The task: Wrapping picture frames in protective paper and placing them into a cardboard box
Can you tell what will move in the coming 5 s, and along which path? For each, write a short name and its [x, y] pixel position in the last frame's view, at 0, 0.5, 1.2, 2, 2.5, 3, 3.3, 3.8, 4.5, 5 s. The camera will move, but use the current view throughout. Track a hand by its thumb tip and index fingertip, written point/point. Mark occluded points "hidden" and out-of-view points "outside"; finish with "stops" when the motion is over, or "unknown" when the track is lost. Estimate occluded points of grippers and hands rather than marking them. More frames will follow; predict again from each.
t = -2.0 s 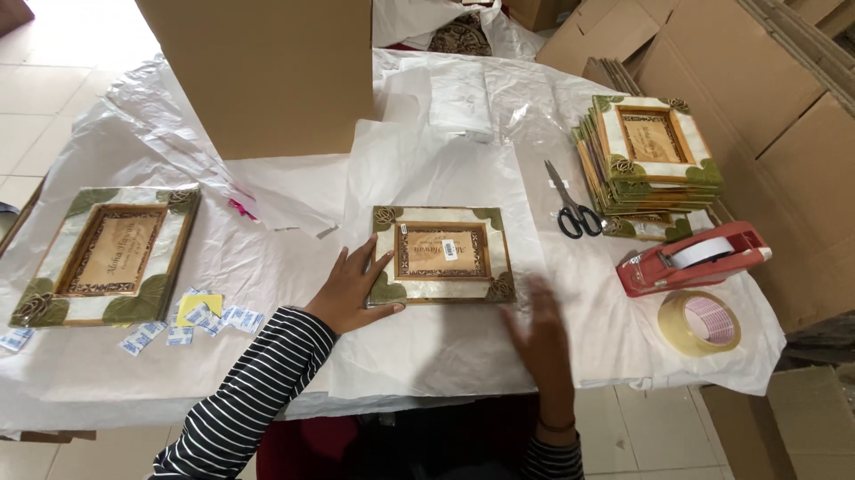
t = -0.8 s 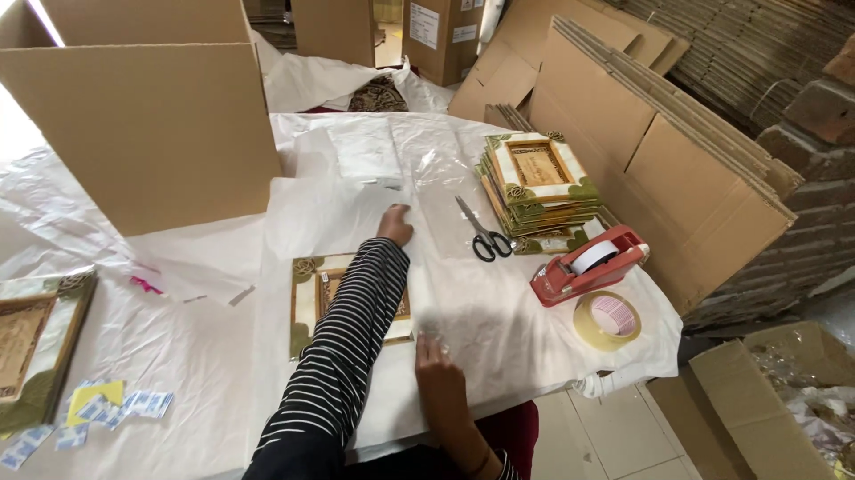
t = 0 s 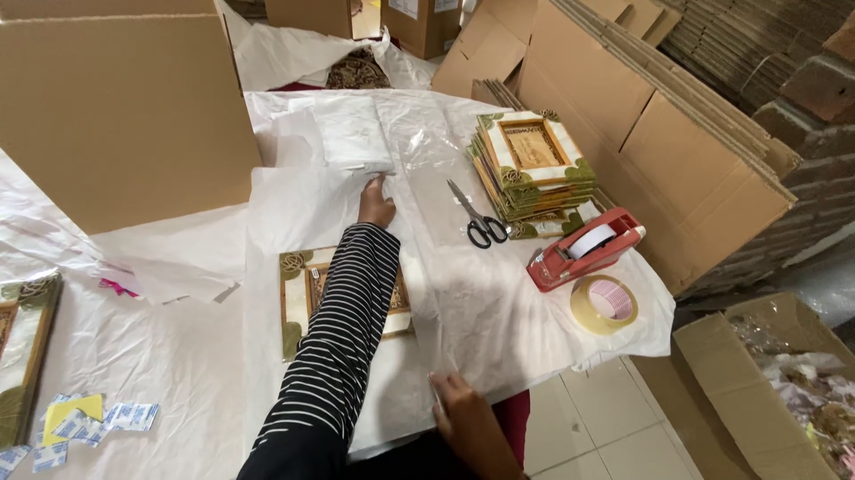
left hand: [389, 199]/[382, 172] [384, 199]/[391, 184] [446, 299]/[434, 252] [442, 310]/[426, 256] [442, 308]/[428, 258] [444, 309]/[428, 258] [443, 310]/[429, 259] [438, 315]/[428, 265] [432, 323]/[420, 263] [429, 343]/[419, 268]
right hand: [437, 406]/[429, 378] [424, 409]/[419, 364] [426, 412]/[421, 367] [382, 252]/[401, 231] [365, 210]/[389, 189] [372, 202]/[387, 190] [384, 214]/[387, 205] [390, 219]/[387, 209] [395, 232]/[394, 219] [397, 239]/[397, 226]

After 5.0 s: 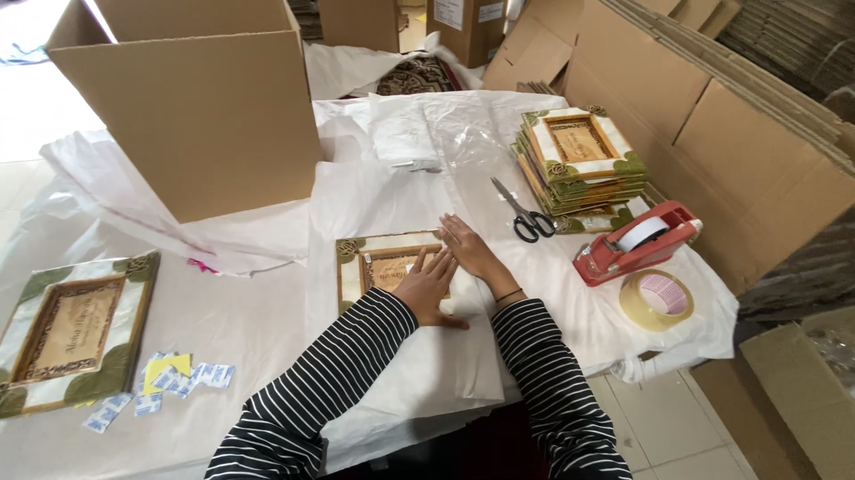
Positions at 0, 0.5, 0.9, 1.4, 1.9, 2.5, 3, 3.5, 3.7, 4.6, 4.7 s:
left hand: [468, 331]/[459, 259] [469, 332]/[460, 262] [469, 331]/[459, 262] [470, 329]/[458, 264] [470, 328]/[457, 264] [468, 329]/[457, 264] [467, 329]/[457, 264] [466, 330]/[457, 263] [466, 331]/[457, 264] [460, 325]/[449, 263] [442, 304]/[431, 257]
right hand: [439, 229]/[439, 219] [440, 229]/[438, 221] [441, 230]/[437, 223] [438, 234]/[439, 225] [438, 249]/[442, 233] [468, 321]/[461, 252] [467, 347]/[464, 263] [467, 408]/[469, 307] [465, 439]/[471, 328] [438, 241]/[441, 223] [438, 242]/[440, 224]

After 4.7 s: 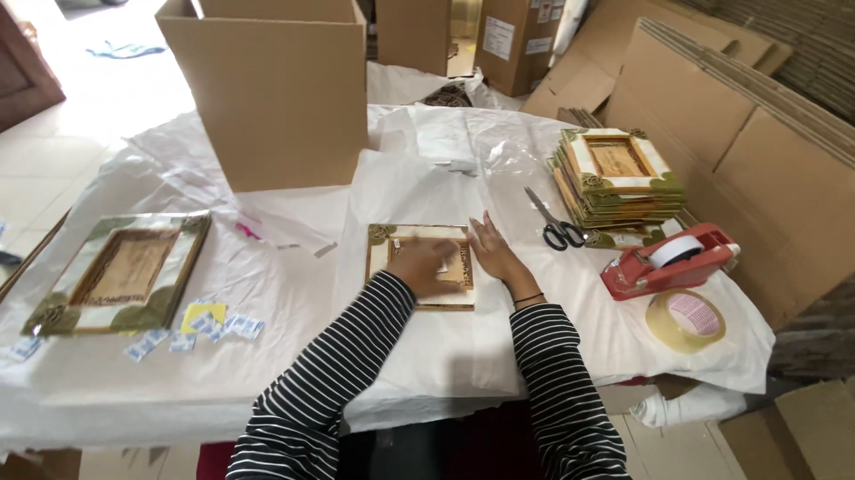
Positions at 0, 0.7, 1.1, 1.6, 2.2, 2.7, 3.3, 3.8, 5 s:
left hand: [463, 292]/[458, 246] [370, 272]/[373, 239] [370, 286]/[378, 238] [378, 326]/[395, 274] [360, 390]/[388, 323] [371, 402]/[370, 375] [363, 398]/[360, 406] [367, 405]/[367, 393] [383, 307]/[380, 299]

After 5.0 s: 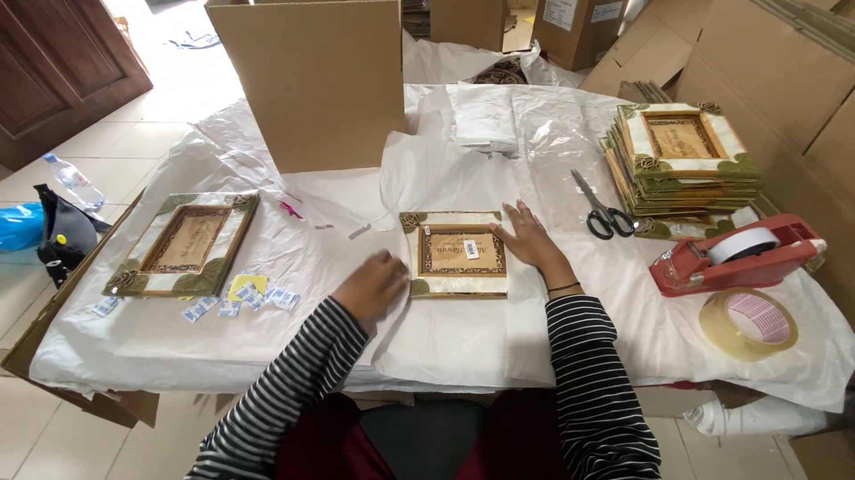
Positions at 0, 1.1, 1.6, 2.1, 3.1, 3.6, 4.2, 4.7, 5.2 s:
left hand: [406, 284]/[405, 276] [402, 215]/[399, 205] [415, 218]/[408, 199] [405, 178]/[410, 148] [421, 188]/[402, 164] [402, 204]/[394, 194] [408, 187]/[402, 177] [413, 162]/[414, 162] [423, 161]/[407, 165]

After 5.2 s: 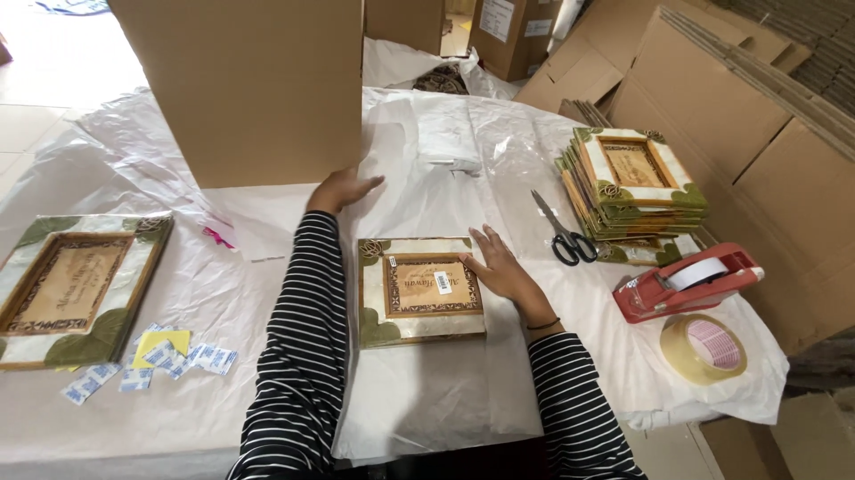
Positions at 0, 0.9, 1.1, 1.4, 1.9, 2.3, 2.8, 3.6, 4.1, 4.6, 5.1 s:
left hand: [384, 183]/[362, 184] [364, 234]/[358, 220] [375, 249]/[373, 225] [374, 243]/[368, 224] [400, 261]/[377, 234] [414, 271]/[384, 238] [425, 287]/[396, 252] [421, 281]/[392, 250] [361, 265]/[362, 244] [368, 264]/[369, 239] [373, 261]/[370, 238]
right hand: [460, 257]/[471, 231] [460, 260]/[470, 234] [460, 259]/[470, 234] [458, 258]/[470, 233] [459, 259]/[470, 234] [458, 258]/[471, 233] [449, 269]/[467, 242] [446, 283]/[468, 251] [489, 272]/[485, 259] [478, 272]/[476, 252] [474, 270]/[471, 251]

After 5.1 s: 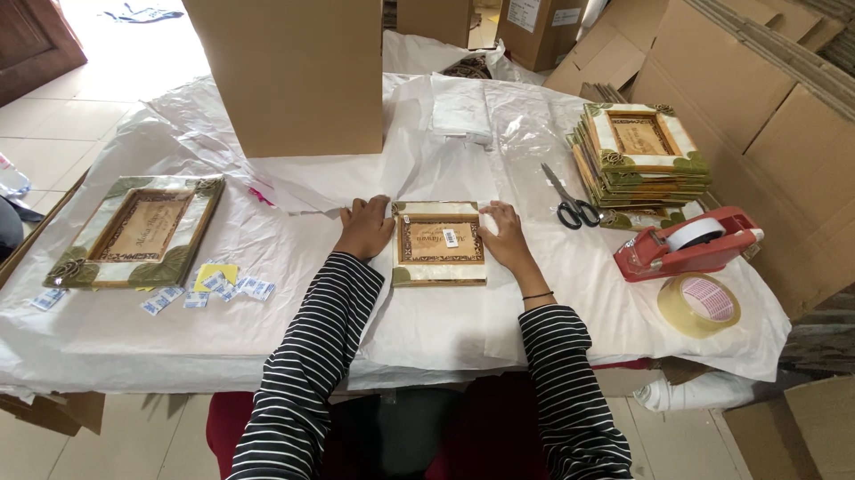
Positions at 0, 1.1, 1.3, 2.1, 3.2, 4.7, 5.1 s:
left hand: [390, 218]/[389, 200] [437, 334]/[399, 286] [445, 365]/[409, 311] [404, 247]/[396, 220] [362, 298]/[386, 295] [380, 298]/[382, 293] [373, 275]/[370, 286]
right hand: [480, 229]/[479, 213] [466, 238]/[480, 215] [467, 238]/[480, 214] [464, 239]/[480, 219] [523, 298]/[499, 291] [505, 304]/[496, 297] [508, 276]/[508, 292]

